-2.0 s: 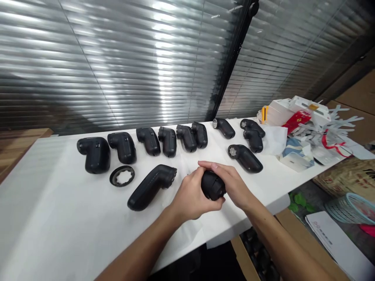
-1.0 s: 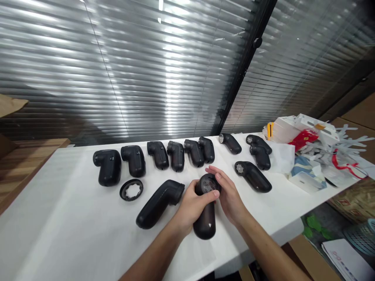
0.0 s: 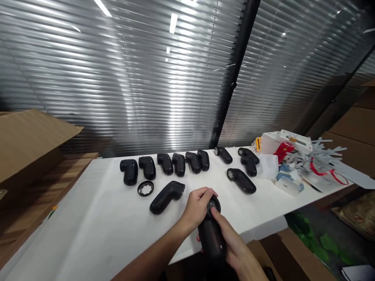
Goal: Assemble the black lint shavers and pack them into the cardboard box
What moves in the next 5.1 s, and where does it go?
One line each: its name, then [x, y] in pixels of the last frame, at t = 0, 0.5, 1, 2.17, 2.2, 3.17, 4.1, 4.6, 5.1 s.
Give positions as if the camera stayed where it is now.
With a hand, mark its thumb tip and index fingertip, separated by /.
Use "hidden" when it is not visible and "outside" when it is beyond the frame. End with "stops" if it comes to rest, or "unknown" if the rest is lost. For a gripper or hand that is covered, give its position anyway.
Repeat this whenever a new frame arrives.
black lint shaver: [212, 230] [208, 251] [208, 234] [182, 266] [180, 270] outside [149, 277] [148, 277] [142, 277]
left hand: [213, 189]/[218, 200] [211, 201]/[218, 213] [218, 193]/[219, 204] [194, 211]/[187, 228] [193, 214]/[186, 230] [167, 237]/[165, 236] [160, 226]/[159, 230] [161, 227]/[157, 233] [140, 228]/[152, 225]
right hand: [211, 206]/[204, 221] [210, 223]/[197, 244] [211, 210]/[194, 228] [178, 236]/[179, 232] [176, 239]/[178, 234] [147, 258]/[155, 240] unknown

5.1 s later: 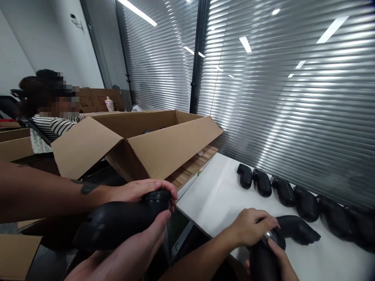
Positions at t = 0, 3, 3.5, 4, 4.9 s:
black lint shaver: [265, 259] outside outside outside outside
left hand: [276, 220]/[280, 228] outside unknown
right hand: [264, 232]/[252, 254] outside unknown

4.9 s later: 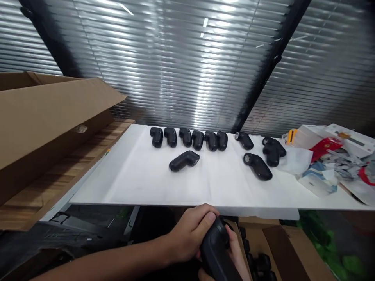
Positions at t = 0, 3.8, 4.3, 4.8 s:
black lint shaver: [184, 160] [190, 160] [196, 164] [194, 172]
left hand: [213, 213]/[221, 220] [191, 164]/[187, 152] [198, 156]/[193, 147] [198, 157]/[204, 155]
right hand: [222, 225]/[200, 260] [212, 210]/[210, 214] [201, 156]/[195, 155] [197, 164]/[190, 169]

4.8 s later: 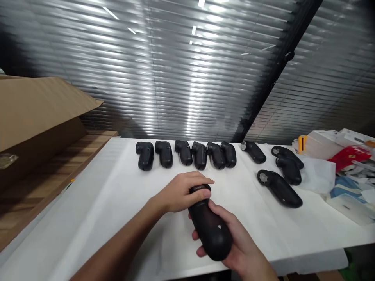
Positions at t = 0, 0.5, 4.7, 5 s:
black lint shaver: [209, 222] [216, 237] hidden hidden
black lint shaver: [280, 188] [280, 188] [280, 188] [271, 179]
left hand: [213, 194]/[218, 187] [218, 212]/[224, 191] [276, 229]/[289, 234] [255, 213]/[256, 217]
right hand: [208, 202]/[198, 206] [216, 206]/[205, 205] [341, 255]/[327, 247] [269, 176]/[274, 172]

